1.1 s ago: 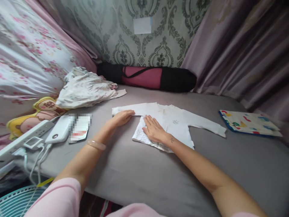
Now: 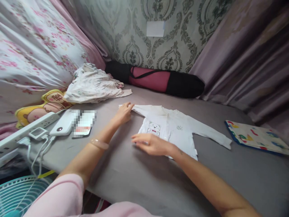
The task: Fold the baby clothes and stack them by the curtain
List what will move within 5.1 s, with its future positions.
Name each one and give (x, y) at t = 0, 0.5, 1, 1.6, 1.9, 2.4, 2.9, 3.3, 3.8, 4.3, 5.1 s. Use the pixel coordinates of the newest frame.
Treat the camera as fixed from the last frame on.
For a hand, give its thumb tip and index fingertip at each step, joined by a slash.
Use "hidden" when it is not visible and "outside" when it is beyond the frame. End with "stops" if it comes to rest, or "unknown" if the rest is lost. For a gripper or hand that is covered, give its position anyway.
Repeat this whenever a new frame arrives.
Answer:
white long-sleeved baby shirt: (169, 128) (168, 129) (168, 130) (169, 134) (169, 135) (170, 132) (170, 132) (170, 132) (162, 131) (162, 131) (166, 132)
left hand: (129, 113)/(135, 107) (140, 137)/(138, 139) (135, 138)/(133, 143) (134, 139)/(130, 144) (130, 138)/(128, 143) (149, 141)/(151, 131) (149, 141)/(151, 131) (144, 142)/(147, 134) (175, 127)/(177, 125) (189, 128)/(188, 118) (190, 134)/(190, 116)
right hand: (138, 144)/(131, 142) (146, 116)/(142, 116) (146, 120)/(143, 117) (140, 134)/(143, 124) (134, 158)/(133, 143) (158, 134)/(157, 125) (154, 156)/(151, 142) (182, 145)/(172, 145) (223, 138)/(223, 136) (228, 129)/(229, 130) (207, 108)/(208, 110)

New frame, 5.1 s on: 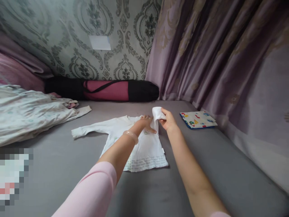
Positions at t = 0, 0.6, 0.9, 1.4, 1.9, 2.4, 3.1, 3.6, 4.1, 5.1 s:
left hand: (156, 134)/(154, 118) (122, 126)/(125, 118) (122, 124)/(125, 119) (128, 128)/(131, 122) (128, 127)/(130, 122) (127, 128)/(130, 121) (126, 127)/(128, 123) (123, 128)/(128, 124) (121, 129)/(126, 123) (75, 132)/(71, 139)
right hand: (160, 108)/(161, 110) (141, 112)/(138, 116) (145, 118)/(143, 119) (130, 129)/(132, 123) (142, 126)/(146, 120) (161, 119)/(158, 116) (151, 121)/(149, 118) (143, 123)/(147, 117) (131, 126)/(131, 119) (119, 127)/(120, 121)

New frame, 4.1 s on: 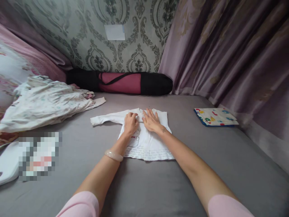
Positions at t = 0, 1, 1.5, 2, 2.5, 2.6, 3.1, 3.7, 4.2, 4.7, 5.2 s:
left hand: (134, 120)/(138, 116) (94, 120)/(90, 126) (94, 116)/(89, 116) (89, 112)/(89, 110) (110, 102)/(109, 102) (115, 101)/(114, 101) (140, 101)/(139, 103) (129, 116)/(131, 109) (129, 121)/(132, 113) (134, 114)/(136, 109) (139, 117)/(136, 112)
right hand: (143, 119)/(144, 112) (132, 119)/(133, 113) (124, 116)/(128, 111) (123, 118)/(126, 112) (121, 119)/(125, 111) (121, 119)/(125, 112) (153, 108)/(147, 111) (154, 117)/(153, 110) (155, 116)/(155, 112) (141, 116)/(140, 111) (141, 120)/(144, 113)

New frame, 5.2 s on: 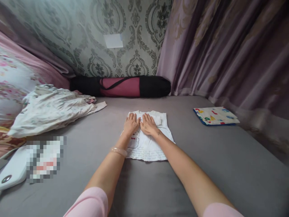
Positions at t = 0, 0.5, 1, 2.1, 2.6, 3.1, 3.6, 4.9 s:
right hand: (141, 122)/(143, 115) (153, 123)/(155, 116) (148, 118)/(149, 112) (157, 117)/(161, 113) (148, 118)/(149, 112) (135, 118)/(135, 112) (135, 115)/(134, 110) (167, 158)/(161, 146)

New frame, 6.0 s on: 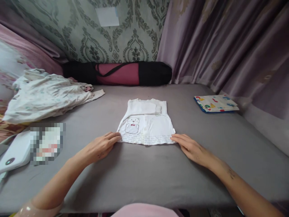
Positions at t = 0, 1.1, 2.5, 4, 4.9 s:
white long-sleeved baby shirt: (147, 121) (147, 116) (148, 108) stops
right hand: (181, 143)/(170, 139) (179, 123)/(172, 120) (167, 101)/(167, 100) (158, 105)/(155, 101) (169, 115)/(166, 117)

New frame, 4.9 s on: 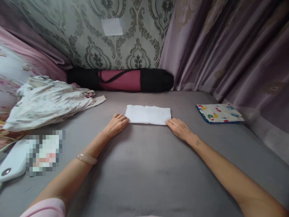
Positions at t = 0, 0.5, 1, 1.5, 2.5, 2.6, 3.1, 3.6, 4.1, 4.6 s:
white long-sleeved baby shirt: (148, 115) (148, 115) (148, 115) (149, 129) stops
left hand: (129, 122)/(130, 123) (129, 122)/(134, 121) (129, 121)/(135, 121) (131, 131)/(139, 128) (139, 129)/(139, 120) (135, 130)/(135, 121) (129, 131)/(130, 122) (128, 130)/(130, 123) (128, 130)/(130, 123) (124, 126)/(126, 120)
right hand: (170, 125)/(167, 126) (170, 125)/(164, 123) (168, 123)/(162, 123) (166, 133)/(158, 129) (157, 128)/(157, 119) (161, 127)/(161, 119) (162, 126)/(164, 118) (157, 126)/(157, 118) (147, 126)/(147, 119) (138, 125)/(139, 118)

